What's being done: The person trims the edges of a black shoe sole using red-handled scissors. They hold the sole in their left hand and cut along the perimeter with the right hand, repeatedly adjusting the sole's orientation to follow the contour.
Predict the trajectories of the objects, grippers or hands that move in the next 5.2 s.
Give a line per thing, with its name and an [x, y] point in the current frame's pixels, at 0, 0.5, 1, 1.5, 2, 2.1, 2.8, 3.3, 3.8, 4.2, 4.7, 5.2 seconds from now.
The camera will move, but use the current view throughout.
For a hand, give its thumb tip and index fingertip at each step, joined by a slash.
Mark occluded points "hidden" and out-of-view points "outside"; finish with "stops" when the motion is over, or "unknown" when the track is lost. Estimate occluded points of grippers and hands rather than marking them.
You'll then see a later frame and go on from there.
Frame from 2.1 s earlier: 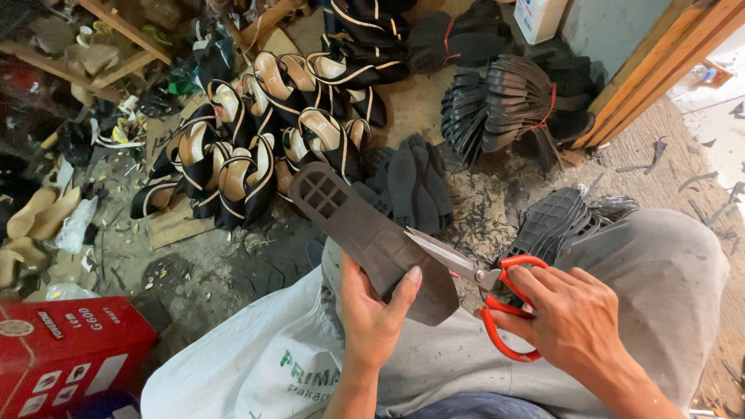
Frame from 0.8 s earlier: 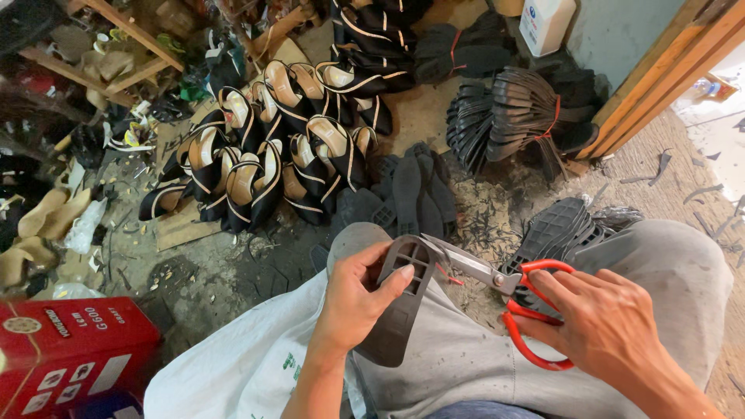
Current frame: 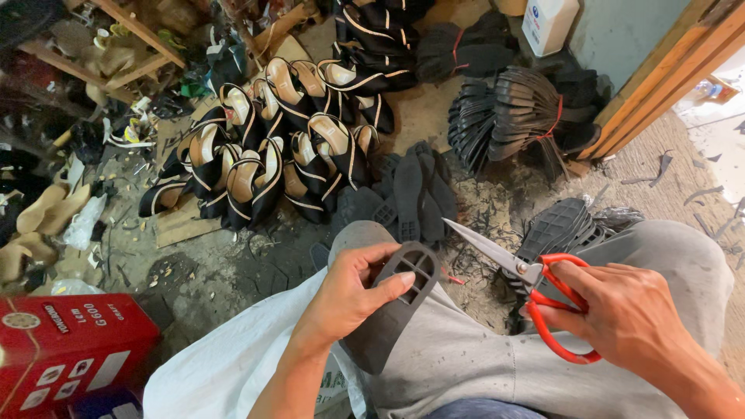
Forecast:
red-handled scissors: [526, 271] [497, 279] [506, 289] [514, 284] [523, 286] [514, 284] [478, 283] [480, 289] [487, 292] [478, 289] [481, 290] [496, 277]
black shoe sole: [393, 307] [401, 300] [392, 309] [389, 321] [377, 211] [384, 236] [359, 246] [361, 235] [370, 235] [378, 237] [385, 249] [398, 255]
left hand: [410, 280]/[420, 258] [415, 273]/[418, 253] [412, 287]/[422, 269] [417, 300]/[429, 283] [425, 262]/[398, 218] [420, 255]/[390, 224] [417, 260]/[397, 246] [411, 261]/[393, 248] [410, 268]/[393, 243] [388, 255]/[385, 238] [387, 254]/[378, 243] [402, 264]/[391, 251]
right hand: [535, 317]/[555, 278] [500, 321]/[523, 281] [522, 331]/[538, 286] [540, 323]/[549, 279] [518, 309]/[537, 300] [507, 317]/[532, 298] [471, 321]/[502, 278] [471, 327]/[507, 288] [486, 328]/[512, 290] [477, 330]/[505, 291] [482, 329]/[506, 289] [495, 312]/[520, 295]

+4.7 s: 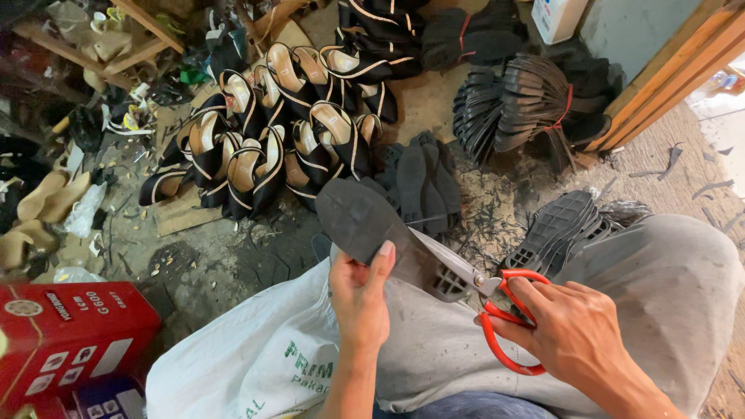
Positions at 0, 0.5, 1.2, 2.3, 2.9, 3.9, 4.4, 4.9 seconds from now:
red-handled scissors: [484, 283] [499, 270] [526, 238] [484, 277] [488, 280] [492, 275] [688, 232] outside
black shoe sole: [388, 241] [401, 247] [408, 248] [406, 248] [408, 254] [417, 260] [419, 184] [403, 174]
left hand: [389, 246]/[381, 235] [405, 256]/[394, 243] [395, 252]/[394, 235] [417, 264]/[410, 259] [411, 265]/[405, 258] [420, 270]/[416, 264] [414, 151]/[379, 130] [570, 258]/[524, 222]
right hand: [484, 322]/[510, 282] [497, 305]/[523, 288] [505, 266]/[529, 254] [481, 318]/[510, 284] [488, 321]/[513, 284] [491, 316]/[512, 281] [659, 249]/[646, 244] outside/[725, 278]

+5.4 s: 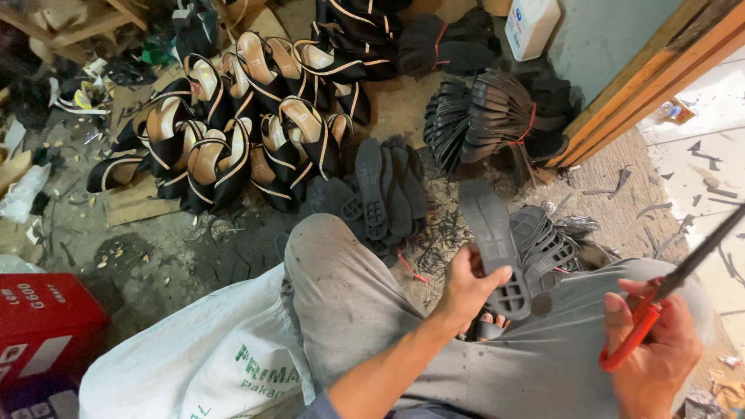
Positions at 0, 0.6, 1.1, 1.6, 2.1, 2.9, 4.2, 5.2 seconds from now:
red-handled scissors: [658, 296] [475, 310] [458, 284] [457, 291] [456, 293] [455, 300] [454, 285] [463, 285]
black shoe sole: [495, 247] [363, 251] [389, 274] [387, 280] [384, 280] [381, 288] [389, 301] [372, 327]
left hand: [511, 265]/[496, 241] [373, 245]/[370, 238] [400, 273]/[390, 256] [390, 273]/[383, 260] [387, 274]/[380, 257] [380, 276]/[373, 256] [386, 290]/[386, 258] [372, 315]/[399, 256]
right hand: [610, 297]/[622, 290] [462, 344]/[487, 302] [446, 323]/[479, 282] [446, 329]/[478, 291] [451, 330]/[480, 297] [449, 339]/[478, 307] [448, 326]/[480, 291] [461, 324]/[488, 276]

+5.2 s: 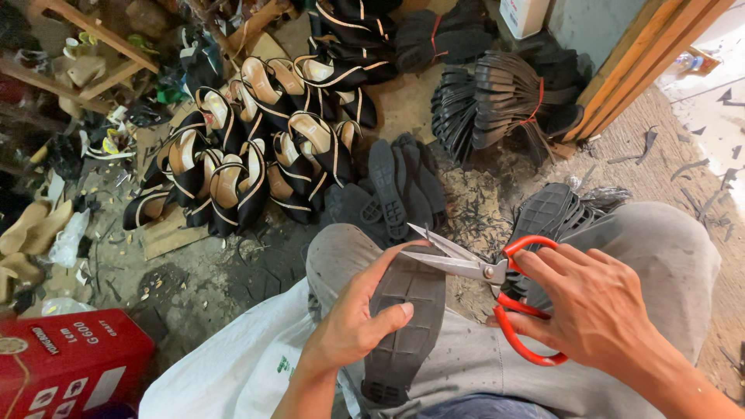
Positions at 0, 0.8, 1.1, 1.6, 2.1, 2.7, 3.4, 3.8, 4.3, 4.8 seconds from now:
red-handled scissors: [494, 272] [504, 280] [505, 278] [510, 264] [471, 272] [471, 277] [474, 275] [499, 278] [483, 289] [473, 289]
black shoe sole: [405, 320] [394, 327] [395, 325] [335, 224] [342, 262] [358, 257] [365, 258] [346, 244] [323, 250] [322, 255]
left hand: [404, 312]/[423, 250] [391, 319]/[409, 263] [404, 312]/[422, 272] [386, 245]/[357, 210] [397, 263]/[331, 225] [401, 268]/[343, 218] [401, 274]/[356, 222] [392, 262]/[358, 239] [346, 253]/[328, 238] [340, 260]/[317, 245]
right hand: [497, 312]/[518, 260] [529, 322]/[535, 276] [531, 315]/[543, 274] [509, 298]/[525, 289] [465, 316]/[492, 264] [468, 321]/[501, 279] [484, 316]/[504, 277] [492, 317]/[524, 305] [467, 326]/[505, 291] [462, 329]/[502, 305]

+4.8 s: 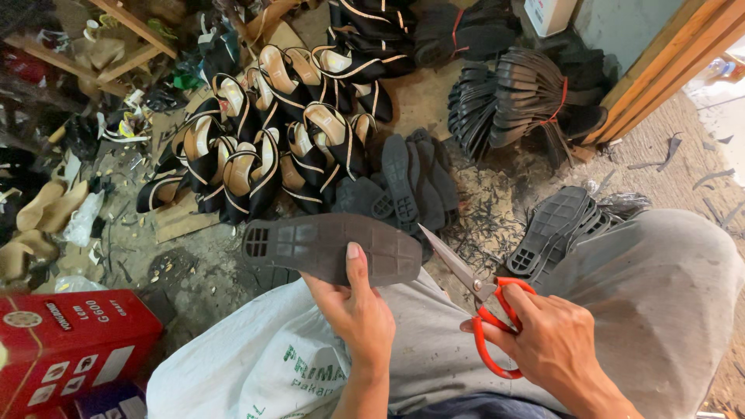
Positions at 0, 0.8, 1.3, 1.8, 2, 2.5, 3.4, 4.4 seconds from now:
red-handled scissors: [482, 289] [483, 273] [496, 285] [487, 260] [497, 265] [508, 277] [500, 279] [484, 275]
black shoe sole: [333, 247] [370, 238] [410, 259] [435, 284] [413, 294] [399, 308] [371, 232] [355, 227]
left hand: [351, 253]/[329, 236] [391, 256]/[364, 230] [391, 245]/[373, 229] [429, 269]/[412, 233] [417, 273]/[413, 233] [407, 293]/[421, 252] [402, 238]/[371, 217] [413, 251]/[362, 209]
right hand: [469, 328]/[511, 307] [479, 314]/[510, 278] [498, 319]/[519, 285] [486, 299]/[513, 267] [497, 302]/[526, 267] [521, 315]/[541, 273] [495, 314]/[515, 285] [485, 315]/[515, 278]

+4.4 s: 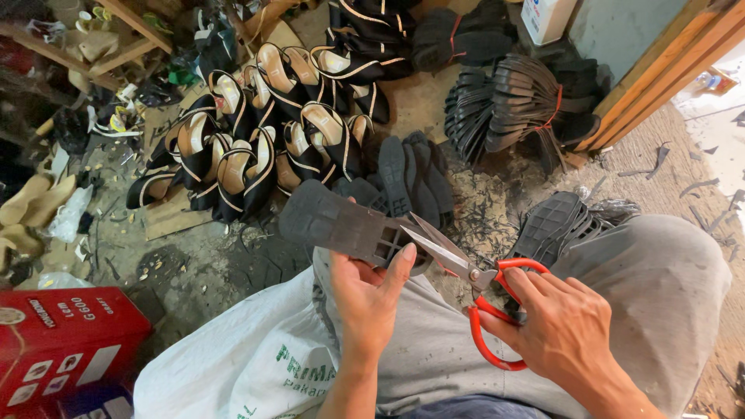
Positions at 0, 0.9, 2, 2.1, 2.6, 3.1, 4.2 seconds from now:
red-handled scissors: [478, 277] [494, 278] [482, 274] [479, 270] [496, 281] [489, 270] [479, 280]
black shoe sole: [352, 227] [376, 231] [389, 243] [390, 243] [375, 241] [398, 251] [404, 267]
left hand: [409, 252]/[358, 209] [378, 242]/[376, 222] [417, 268]/[382, 235] [415, 271]/[383, 238] [380, 254]/[369, 241] [390, 250]/[388, 248] [405, 263]/[396, 253]
right hand: [479, 317]/[509, 280] [494, 315]/[517, 276] [486, 314]/[511, 279] [482, 311]/[509, 276] [502, 319]/[520, 277] [488, 313]/[508, 276] [484, 316]/[505, 278]

